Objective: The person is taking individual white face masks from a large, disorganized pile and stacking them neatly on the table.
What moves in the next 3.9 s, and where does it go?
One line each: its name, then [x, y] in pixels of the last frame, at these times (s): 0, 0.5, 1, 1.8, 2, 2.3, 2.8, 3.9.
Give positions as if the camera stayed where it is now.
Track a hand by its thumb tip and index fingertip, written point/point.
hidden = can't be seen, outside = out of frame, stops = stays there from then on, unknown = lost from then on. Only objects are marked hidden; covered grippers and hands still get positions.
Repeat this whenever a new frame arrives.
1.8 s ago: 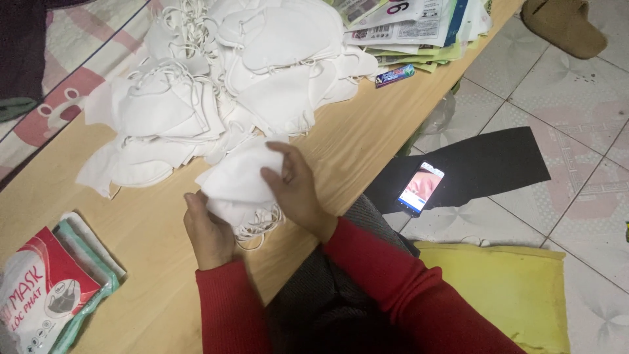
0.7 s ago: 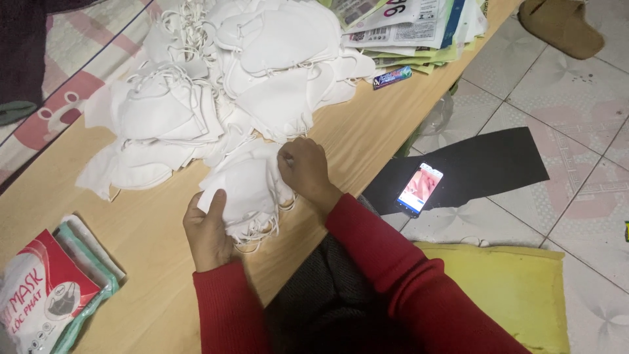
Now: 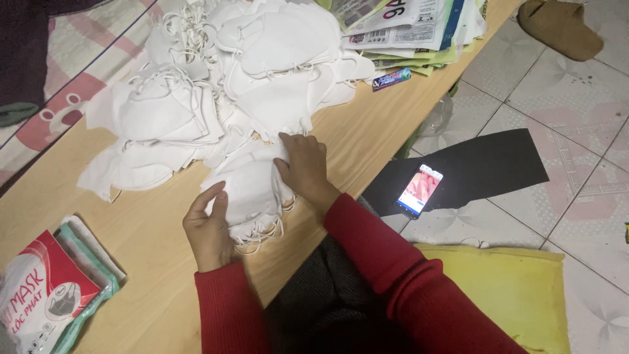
white face mask: [275, 105] [274, 115] [279, 117] [308, 156] [306, 159] [307, 139] [233, 183] [245, 186]
right hand: [279, 160]/[282, 137] [277, 154]/[282, 125] [288, 143]/[286, 139] [322, 166]/[332, 135] [323, 166]/[328, 145] [333, 148]/[332, 133] [259, 213]/[258, 183] [288, 134]/[291, 133]

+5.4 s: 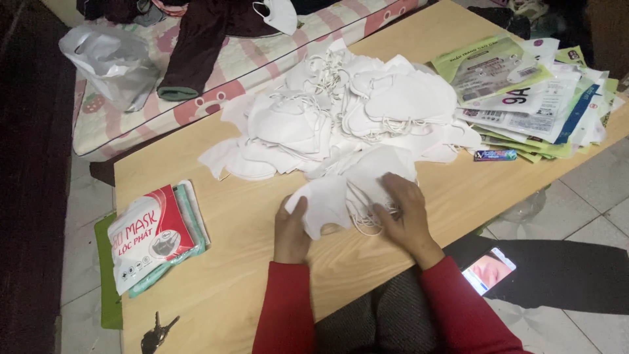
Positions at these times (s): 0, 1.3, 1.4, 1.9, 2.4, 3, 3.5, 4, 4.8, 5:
bundle of white face masks: [319, 205] [311, 197] [311, 198] [323, 204] [324, 206] [328, 213] [324, 210] [336, 225] [334, 223] [337, 219]
white face mask: hidden [381, 180] [381, 180] [328, 199] [324, 202] hidden hidden hidden hidden hidden
white face mask: hidden hidden hidden [384, 180] [385, 179] [340, 203] [324, 200] hidden hidden hidden
white face mask: hidden hidden hidden hidden hidden hidden [384, 179] [338, 217] hidden hidden
white face mask: hidden hidden hidden hidden hidden hidden hidden [388, 184] [361, 198] [339, 209]
left hand: [302, 197]/[301, 193] [298, 198]/[270, 180] [300, 198]/[296, 185] [312, 197]/[311, 192] [305, 200]/[305, 191] [318, 204]/[317, 196] [296, 199]/[297, 190] [314, 197]/[322, 200] [314, 199]/[316, 195] [321, 202]/[321, 197]
right hand: [374, 208]/[381, 179] [373, 208]/[377, 190] [378, 205]/[376, 196] [330, 233]/[326, 224] [384, 207]/[385, 195] [332, 236]/[333, 221] [393, 204]/[385, 192] [348, 239]/[343, 223] [371, 221]/[368, 210] [337, 237]/[333, 228]

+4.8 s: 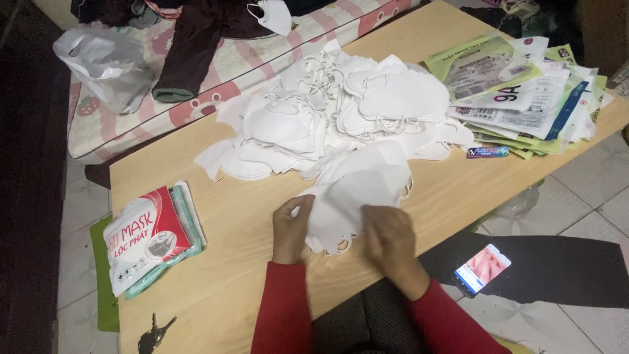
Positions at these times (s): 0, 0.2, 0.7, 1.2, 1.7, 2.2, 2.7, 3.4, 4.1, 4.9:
bundle of white face masks: [329, 221] [332, 217] [319, 207] [322, 211] [315, 204] [321, 206] [313, 202] [320, 205] [314, 202] [323, 203]
white face mask: [356, 197] [334, 208] [318, 202] hidden hidden hidden hidden hidden hidden hidden
white face mask: hidden [379, 184] [378, 184] [345, 194] [313, 198] hidden hidden hidden hidden hidden
white face mask: hidden hidden hidden hidden [366, 175] [362, 174] [313, 195] hidden hidden hidden
white face mask: hidden hidden hidden hidden hidden hidden [373, 174] [358, 182] [312, 192] hidden
white face mask: hidden hidden hidden hidden hidden hidden hidden hidden [365, 180] [326, 192]
left hand: [310, 198]/[311, 195] [316, 200]/[317, 196] [301, 200]/[294, 183] [307, 193]/[311, 193] [287, 196]/[283, 186] [294, 192]/[296, 188] [290, 197]/[286, 189] [300, 193]/[303, 187] [282, 197]/[280, 188] [324, 204]/[309, 187]
right hand: [366, 219]/[363, 209] [333, 235]/[328, 226] [361, 213]/[368, 194] [356, 216]/[349, 205] [356, 202]/[361, 186] [363, 196]/[360, 187] [348, 209]/[346, 204] [349, 208]/[343, 195] [356, 210]/[358, 198] [327, 225]/[319, 213]

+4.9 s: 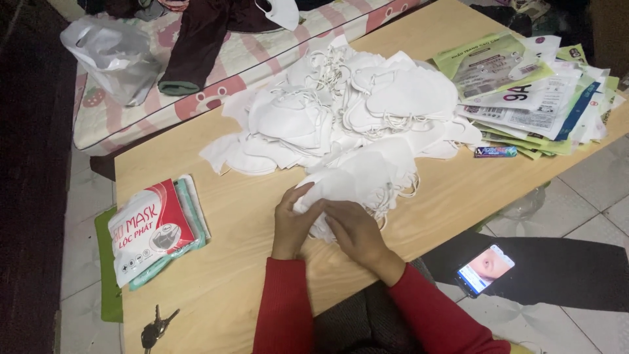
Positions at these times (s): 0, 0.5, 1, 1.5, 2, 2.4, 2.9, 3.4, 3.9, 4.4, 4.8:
bundle of white face masks: [326, 200] [317, 197] [321, 203] [328, 220] [326, 215] [332, 214] [329, 222] [321, 209] [329, 222] [330, 216] [332, 216]
white face mask: [329, 189] [315, 189] hidden hidden hidden hidden hidden hidden hidden hidden hidden
white face mask: hidden [366, 173] [332, 188] [331, 208] hidden hidden hidden hidden hidden hidden hidden
left hand: [327, 201]/[312, 183] [289, 194]/[284, 184] [307, 194]/[306, 185] [309, 206]/[295, 184] [282, 191]/[307, 189] [289, 200]/[311, 180] [324, 261]/[323, 197] [311, 199]/[305, 197] [329, 206]/[317, 201] [309, 199]/[310, 202] [312, 198]/[314, 202]
right hand: [330, 221]/[322, 209] [362, 204]/[360, 193] [342, 207]/[339, 199] [349, 215]/[359, 180] [330, 234]/[347, 204] [333, 230]/[346, 209] [339, 240]/[342, 226] [342, 230]/[345, 204] [345, 229]/[342, 212] [366, 216]/[355, 206] [369, 212]/[357, 203]

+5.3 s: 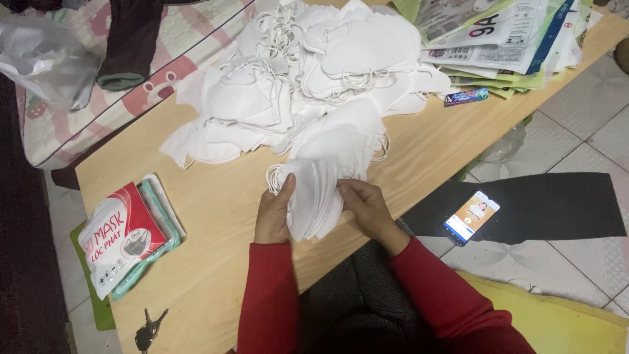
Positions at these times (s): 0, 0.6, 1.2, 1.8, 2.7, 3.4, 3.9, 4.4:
right hand: [344, 188]/[335, 181] [341, 188]/[335, 178] [337, 191]/[334, 177] [338, 188]/[334, 177] [336, 187]/[336, 166] [339, 188]/[334, 175] [342, 188]/[339, 176] [339, 192]/[340, 173]

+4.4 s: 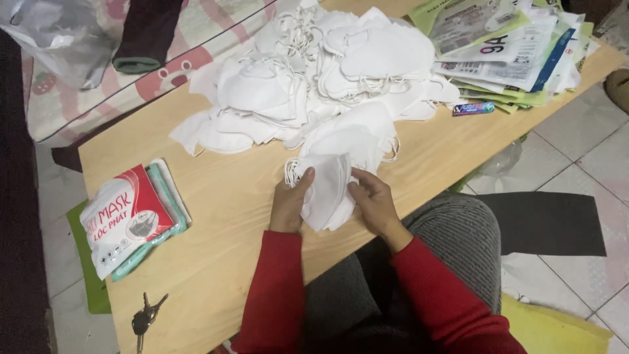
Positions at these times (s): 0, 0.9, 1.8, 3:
bundle of white face masks: [325, 190] [329, 191] [320, 188] [302, 173]
left hand: [310, 171]/[307, 171] [314, 172]/[308, 170] [308, 183]/[296, 166] [296, 175]/[289, 167]
right hand: [348, 187]/[349, 169] [355, 185]/[362, 156] [354, 186]/[357, 159] [351, 153]/[349, 162]

